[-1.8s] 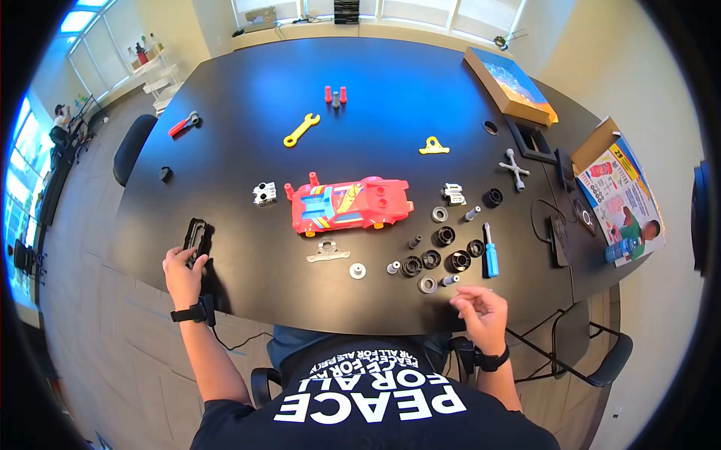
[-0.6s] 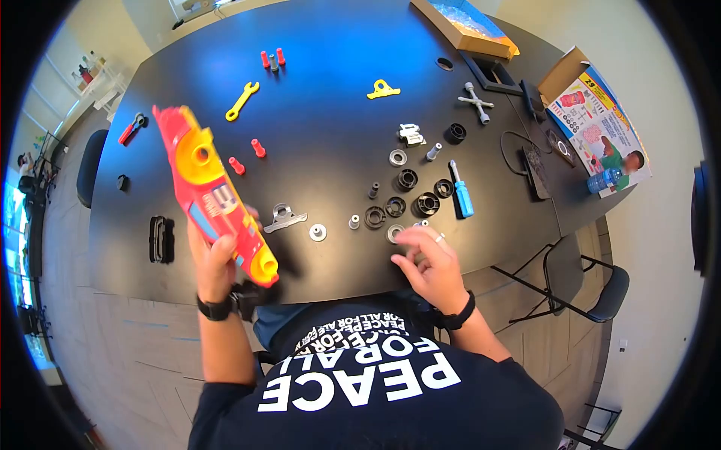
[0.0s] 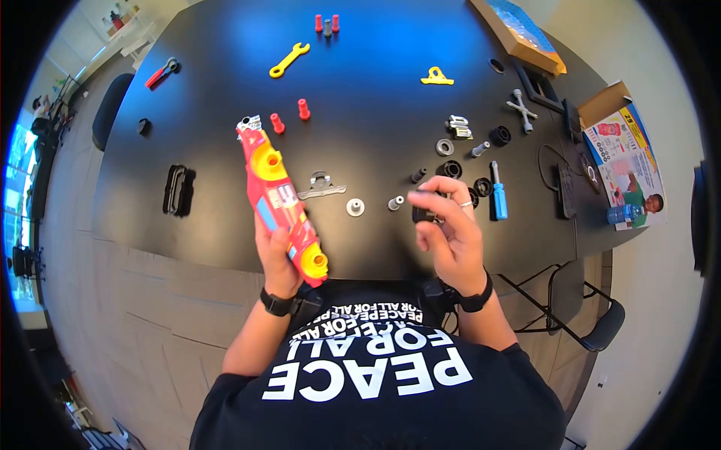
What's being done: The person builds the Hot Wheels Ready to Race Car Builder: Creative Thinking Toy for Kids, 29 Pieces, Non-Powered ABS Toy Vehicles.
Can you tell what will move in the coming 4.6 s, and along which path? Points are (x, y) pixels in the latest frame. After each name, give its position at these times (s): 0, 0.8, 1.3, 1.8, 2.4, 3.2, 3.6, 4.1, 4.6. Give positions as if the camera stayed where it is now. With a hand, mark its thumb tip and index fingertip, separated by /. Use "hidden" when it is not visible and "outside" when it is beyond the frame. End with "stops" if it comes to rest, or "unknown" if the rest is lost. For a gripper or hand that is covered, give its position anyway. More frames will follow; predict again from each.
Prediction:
red toy car body: (282, 206) (292, 205) (293, 206) (292, 206) (294, 206) (306, 198) stops
black toy tire: (424, 211) (331, 260) (330, 264) (329, 266) (330, 267) (327, 259) stops
gray wheel hub ring: (435, 224) (435, 224) (431, 223) (420, 228) (405, 227) (331, 262) (327, 263) stops
left hand: (273, 223)/(285, 195) (288, 225)/(285, 192) (288, 230)/(294, 193) (287, 232)/(292, 192) (287, 232)/(290, 193) (303, 209)/(300, 184) stops
right hand: (416, 220)/(411, 194) (359, 275)/(355, 235) (428, 232)/(429, 209) (418, 238)/(421, 215) (408, 232)/(405, 216) (342, 254)/(328, 250) (337, 252)/(322, 246) (334, 250)/(321, 247) (336, 266)/(322, 249)

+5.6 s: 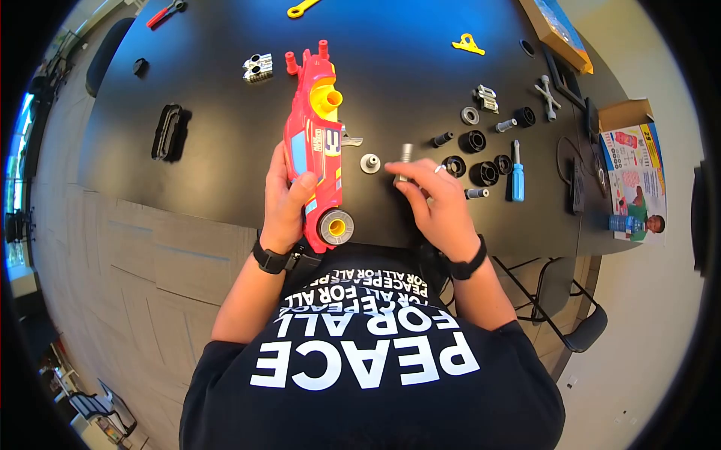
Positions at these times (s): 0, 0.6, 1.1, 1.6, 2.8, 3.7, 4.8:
red toy car body: (315, 152) (315, 152) (317, 149) (325, 147) (330, 148) (331, 148) (323, 152)
black toy tire: (333, 226) (338, 226) (338, 226) (352, 217) (367, 222) (369, 223) (356, 227)
gray wheel hub ring: (336, 227) (341, 228) (341, 227) (355, 218) (372, 222) (373, 224) (359, 228)
gray toy bolt: (404, 161) (346, 229) (344, 229) (361, 219) (377, 224) (378, 225) (363, 229)
blue-handled toy screwdriver: (517, 172) (517, 172) (518, 172) (452, 223) (432, 233) (431, 240) (452, 229)
left hand: (306, 165)/(308, 129) (313, 169)/(306, 130) (315, 168)/(308, 129) (331, 163)/(309, 127) (355, 176)/(307, 127) (359, 180)/(309, 127) (337, 182)/(300, 130)
right hand: (404, 186)/(391, 163) (359, 228)/(369, 216) (518, 179)/(536, 174) (478, 235)/(480, 221) (436, 249)/(447, 212) (425, 255)/(445, 193) (452, 241)/(461, 217)

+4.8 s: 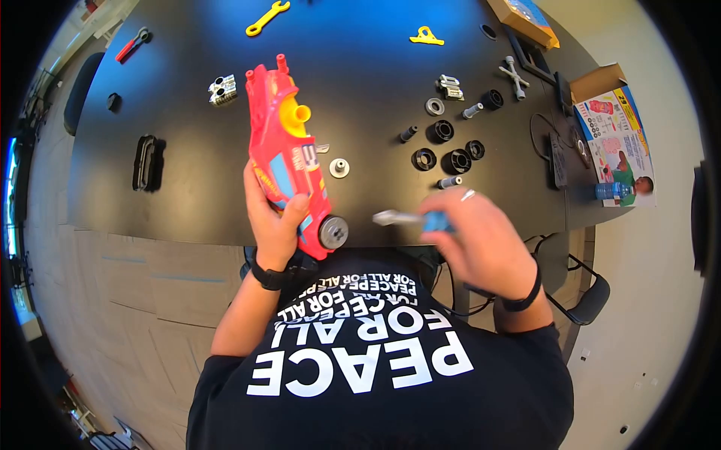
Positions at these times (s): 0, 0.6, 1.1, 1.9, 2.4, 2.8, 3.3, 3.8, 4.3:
red toy car body: (288, 163) (300, 180) (311, 185) stops
black toy tire: (330, 232) (308, 265) (314, 270) (309, 270) (310, 269) stops
gray wheel hub ring: (333, 232) (310, 267) (316, 273) (310, 272) (311, 271) stops
gray toy bolt: (337, 233) (311, 270) (317, 276) (311, 276) (312, 275) stops
blue-handled toy screwdriver: (422, 220) (475, 161) (431, 157) (491, 140) (443, 142) (425, 142) (423, 146) (465, 138) (401, 144)
black toy tire: (456, 161) (461, 159) (370, 154) (328, 153) stops
black wheel hub ring: (424, 159) (424, 159) (424, 159) (424, 159) (424, 159) (424, 159) (417, 158) (434, 145) (363, 154)
left hand: (304, 190)/(266, 145) (283, 224)/(284, 150) (297, 231)/(293, 150) (290, 230)/(294, 151) (290, 229)/(293, 151) (290, 230)/(292, 148) (290, 230)/(291, 148) (292, 231)/(293, 149) (298, 230)/(295, 147)
right hand: (424, 232)/(429, 207) (466, 169)/(463, 137) (379, 174)/(376, 119) (473, 141)/(477, 121) (436, 164)/(435, 141) (431, 163)/(428, 141) (425, 167)/(420, 145) (447, 145)/(438, 133) (378, 143)/(373, 123)

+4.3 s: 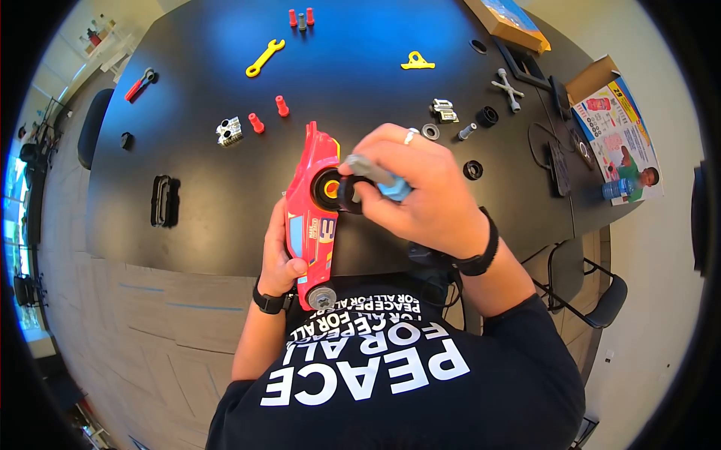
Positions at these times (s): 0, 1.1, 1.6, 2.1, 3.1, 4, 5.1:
red toy car body: (314, 220) (314, 219) (296, 215) (298, 217) (316, 212) (326, 210) (327, 212)
black toy tire: (321, 296) (325, 296) (320, 287) (322, 289) (354, 282) hidden hidden
gray wheel hub ring: (322, 298) (327, 297) (322, 289) (325, 291) (357, 282) (362, 272) (361, 273)
gray toy bolt: (323, 301) (329, 299) (323, 291) (327, 292) (361, 283) (364, 272) (365, 273)
blue-handled toy screwdriver: (385, 181) (378, 182) (494, 191) (392, 182) (416, 182) (424, 195) (426, 198)
black toy tire: (329, 189) (333, 189) (305, 177) (309, 179) (355, 185) (369, 185) (370, 186)
black wheel hub ring: (351, 193) (333, 189) (306, 177) (311, 179) (358, 185) hidden hidden
dark gray toy bolt: (403, 163) (403, 163) (403, 163) (407, 158) (365, 189) (375, 186) (374, 187)
left hand: (302, 262)/(299, 184) (308, 264)/(295, 184) (288, 253)/(285, 195) (294, 257)/(285, 191) (329, 269)/(280, 185) (335, 262)/(290, 189) (335, 263)/(292, 190)
right hand: (365, 182)/(357, 165) (353, 195)/(351, 160) (476, 192)/(478, 180) (390, 191)/(395, 155) (377, 190)/(386, 159) (419, 198)/(421, 169) (429, 196)/(433, 158)

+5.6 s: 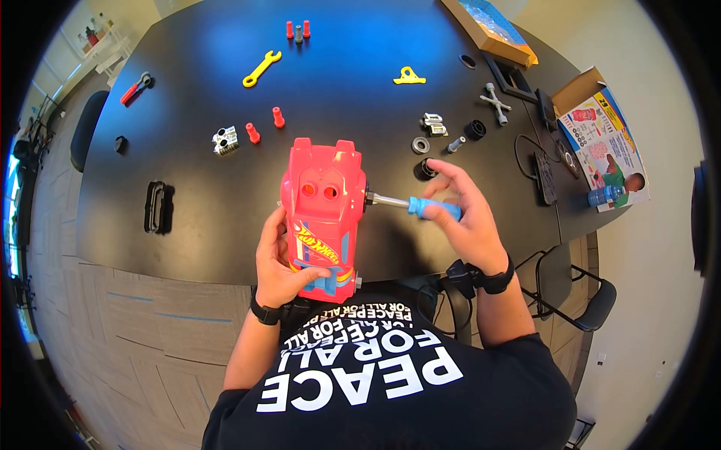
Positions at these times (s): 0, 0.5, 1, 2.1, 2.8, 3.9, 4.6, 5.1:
red toy car body: (322, 220) (323, 221) (314, 215) (414, 246) (286, 175) (308, 190) (317, 202) (303, 186)
blue-handled toy screwdriver: (417, 206) (414, 210) (454, 184) hidden (471, 165) (460, 158) (481, 118) (499, 113)
black toy tire: (366, 196) (366, 196) (355, 186) hidden hidden hidden hidden hidden
black toy tire: (425, 169) (425, 169) (425, 169) (425, 169) (425, 169) (416, 151) (359, 146) (334, 120)
black toy tire: (474, 129) (474, 129) (474, 129) (474, 129) (474, 129) (474, 129) (481, 120) (486, 113)
left hand: (330, 272)/(288, 198) (331, 272)/(289, 199) (306, 257)/(278, 196) (286, 193)/(309, 173) (269, 227)/(279, 189) (288, 247)/(298, 197) (282, 259)/(303, 200) (265, 228)/(303, 200)
right hand: (422, 202)/(424, 168) (419, 205)/(420, 173) (443, 190)/(443, 179) (446, 264)/(438, 226) (449, 166)/(459, 161) (414, 171)/(414, 124) (454, 116)/(461, 84) (480, 121)/(482, 96)

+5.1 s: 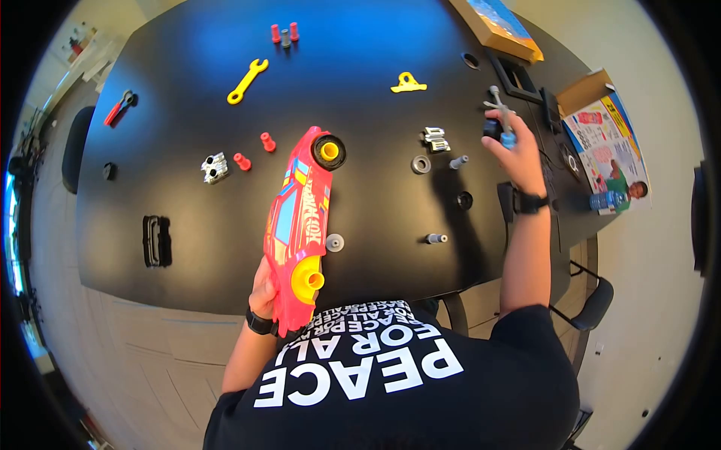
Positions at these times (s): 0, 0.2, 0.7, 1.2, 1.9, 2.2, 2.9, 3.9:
red toy car body: (300, 227) (298, 217) (293, 218) (284, 215) (293, 217) (297, 220) (293, 218) (262, 217)
blue-handled toy screwdriver: (506, 132) (487, 203) (403, 268) (477, 203) (444, 230) (372, 262) (357, 285) (433, 279)
black toy tire: (328, 151) (320, 139) (311, 135) (306, 137) (312, 133) (321, 138) (317, 136) (268, 134)
black toy tire: (491, 129) (434, 201) (311, 264) (291, 269) (317, 266) (321, 271) (317, 269) (277, 271)
black wheel hub ring: (464, 200) (464, 200) (464, 200) (463, 203) (393, 244) (330, 273) (317, 272) (280, 271)
left hand: (266, 279)/(300, 237) (268, 270)/(300, 227) (258, 268)/(291, 226) (255, 265)/(302, 242) (265, 271)/(290, 225) (274, 279)/(292, 224) (267, 276)/(288, 226) (242, 280)/(278, 225)
right hand: (486, 140)/(488, 111) (428, 235)/(436, 166) (348, 290)/(341, 246) (461, 215)/(466, 187) (400, 241)/(396, 221) (341, 267)/(335, 252) (333, 289)/(308, 253) (426, 289)/(426, 253)

